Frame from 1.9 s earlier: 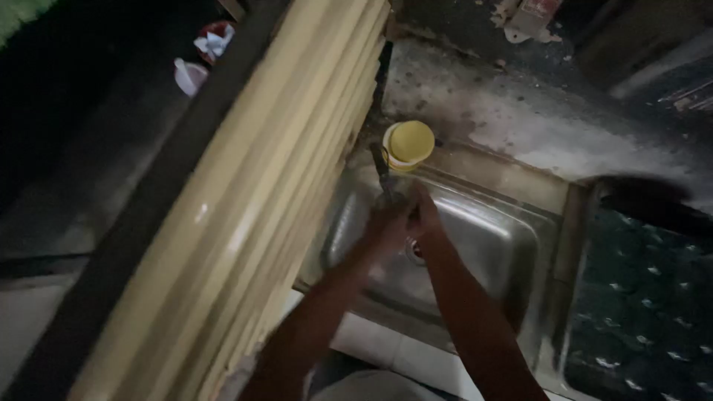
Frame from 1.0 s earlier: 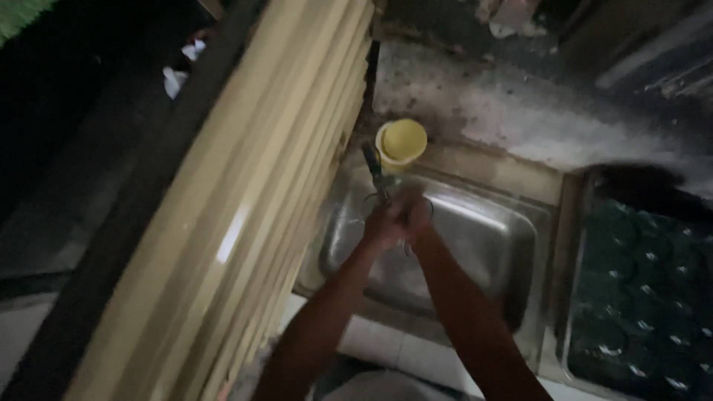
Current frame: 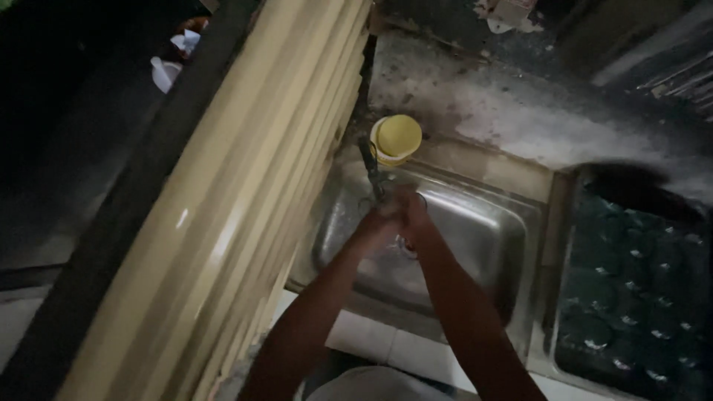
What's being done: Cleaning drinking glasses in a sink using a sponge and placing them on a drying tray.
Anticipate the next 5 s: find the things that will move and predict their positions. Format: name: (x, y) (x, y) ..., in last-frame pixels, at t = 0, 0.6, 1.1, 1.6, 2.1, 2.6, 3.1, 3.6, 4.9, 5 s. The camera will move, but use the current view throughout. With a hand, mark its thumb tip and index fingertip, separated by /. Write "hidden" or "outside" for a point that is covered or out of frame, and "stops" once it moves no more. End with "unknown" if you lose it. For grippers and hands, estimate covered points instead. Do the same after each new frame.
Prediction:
clear drinking glass: (392, 213) (393, 202) (404, 219) (415, 227) (469, 266) (538, 299) (597, 309) (679, 323) outside outside
left hand: (403, 217)/(406, 209) (394, 205)/(395, 206) (359, 173)/(359, 163) (380, 192)/(382, 194) (443, 229)/(464, 245) (507, 277)/(515, 274) (538, 271)/(548, 279) (600, 280)/(601, 283) outside outside
right hand: (405, 189)/(390, 192) (393, 201)/(402, 184) (423, 207)/(406, 198) (431, 210)/(422, 206) (454, 268)/(488, 235) (515, 303)/(552, 274) (587, 320)/(614, 288) (640, 329)/(673, 297) outside outside

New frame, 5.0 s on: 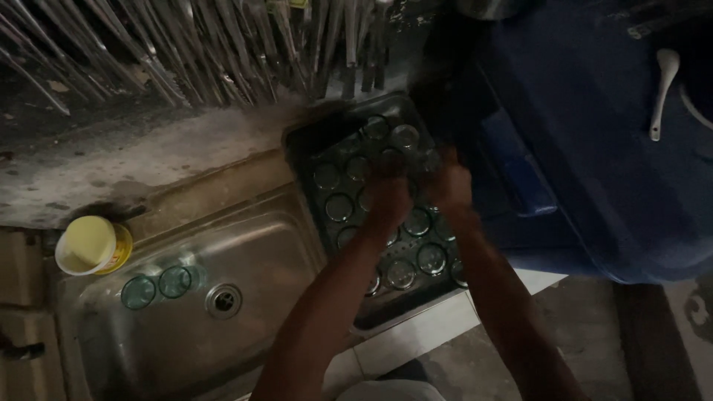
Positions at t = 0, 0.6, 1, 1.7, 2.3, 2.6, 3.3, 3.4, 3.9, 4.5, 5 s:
green-tinted drinking glass: (176, 281) (176, 281) (176, 281) (176, 281) (176, 281) (176, 281) (176, 281) (192, 281) (174, 334) (132, 336) (126, 328)
left hand: (405, 188)/(401, 161) (422, 185)/(411, 152) (420, 178)/(411, 158) (416, 186)/(408, 159) (290, 231)/(270, 199) (205, 288)/(170, 266) (134, 353)/(99, 345) (128, 359)/(94, 349) outside (89, 331)/(99, 332) (85, 346)/(90, 340)
right hand: (421, 176)/(444, 156) (418, 181)/(427, 174) (419, 191)/(426, 178) (416, 177)/(411, 171) (311, 228)/(318, 196) (245, 264)/(241, 236) (189, 311)/(186, 294) (197, 306)/(194, 294) (183, 337)/(177, 334) (113, 333)/(119, 338) (130, 343)/(112, 316)

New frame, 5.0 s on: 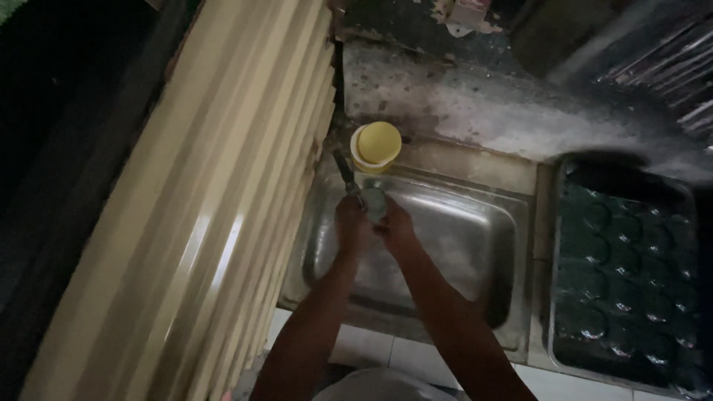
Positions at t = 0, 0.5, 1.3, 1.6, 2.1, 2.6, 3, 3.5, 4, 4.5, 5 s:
green-tinted drinking glass: (371, 212) (363, 226) (364, 228) (358, 233) (365, 238) (369, 237) (366, 238) (365, 239) (369, 236) (364, 233) (374, 219)
left hand: (364, 203)/(362, 201) (369, 202)/(376, 212) (349, 203)/(360, 211) (363, 194)/(355, 207) (374, 205)/(361, 201) (372, 206)/(366, 208) (376, 208)/(364, 202) (373, 213)/(357, 211) (374, 214)/(362, 208) (360, 200)/(364, 201) (375, 240)/(382, 222)
right hand: (375, 224)/(376, 197) (377, 205)/(376, 205) (378, 200)/(359, 210) (360, 215)/(348, 217) (359, 228)/(357, 230) (359, 231)/(362, 216) (350, 243)/(360, 212) (357, 238)/(356, 233) (376, 220)/(363, 218) (359, 228)/(356, 219) (391, 196)/(373, 194)

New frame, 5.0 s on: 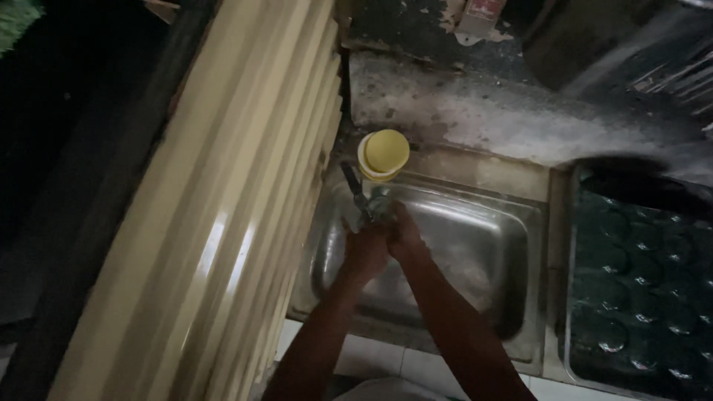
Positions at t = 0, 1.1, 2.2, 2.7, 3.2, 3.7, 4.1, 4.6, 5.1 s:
green-tinted drinking glass: (380, 225) (383, 224) (377, 228) (425, 216) (504, 267) (582, 294) (589, 305) (597, 306) (608, 311)
left hand: (381, 246)/(388, 228) (386, 225)/(381, 220) (365, 191)/(363, 181) (360, 222)/(356, 235) (494, 277)/(486, 268) (577, 299)/(574, 292) (571, 322)/(565, 306) (575, 316)/(569, 308) (589, 321)/(586, 310)
right hand: (396, 201)/(378, 200) (391, 204)/(376, 200) (392, 204)/(384, 208) (417, 218)/(440, 201) (504, 285)/(527, 253) (578, 313)/(620, 278) (593, 324)/(638, 292) (606, 329)/(648, 295) (611, 330)/(646, 301)

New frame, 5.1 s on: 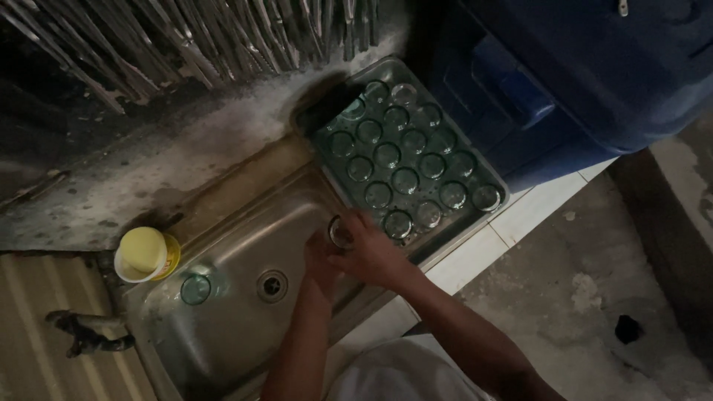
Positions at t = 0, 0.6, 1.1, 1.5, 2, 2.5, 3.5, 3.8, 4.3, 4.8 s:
green-tinted drinking glass: (343, 232) (346, 228) (346, 225) (361, 206) (391, 120) (397, 57) (394, 73) (392, 65) (385, 73) hidden
left hand: (354, 240)/(350, 232) (353, 231)/(351, 229) (348, 223)/(350, 224) (334, 202)/(347, 201) (369, 126)/(368, 119) (386, 82)/(382, 51) (389, 107)/(389, 90) (383, 115)/(378, 103) (376, 137)/(373, 116) (355, 158)/(344, 144)
right hand: (331, 259)/(339, 211) (335, 256)/(341, 203) (335, 255)/(339, 200) (337, 219)/(349, 186) (381, 134)/(393, 104) (388, 69)/(405, 40) (388, 90)/(402, 85) (380, 88)/(395, 76) (389, 89)/(405, 84) (380, 130)/(382, 105)

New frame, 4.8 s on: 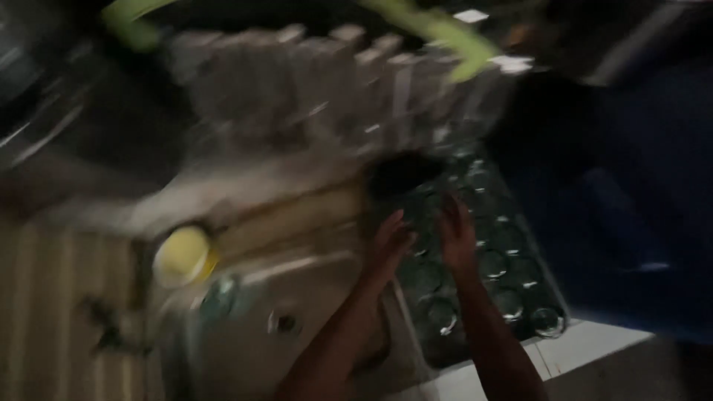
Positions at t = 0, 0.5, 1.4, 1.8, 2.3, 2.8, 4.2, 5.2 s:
green-tinted drinking glass: (221, 296) (221, 296) (194, 344) (168, 360) (177, 356) (166, 352) (185, 372) (170, 365)
left hand: (409, 234)/(400, 213) (258, 310)/(242, 291) (61, 352)/(61, 352) (152, 361)/(147, 348) (172, 340)/(173, 338) (189, 328)/(172, 330) (196, 328)/(185, 330) (184, 327)/(170, 330)
right hand: (442, 215)/(451, 191) (276, 296)/(273, 271) (201, 353)/(207, 348) (170, 340)/(169, 356) (162, 335)/(148, 348) outside/(146, 365) (149, 376)/(142, 382) (135, 396)/(140, 362)

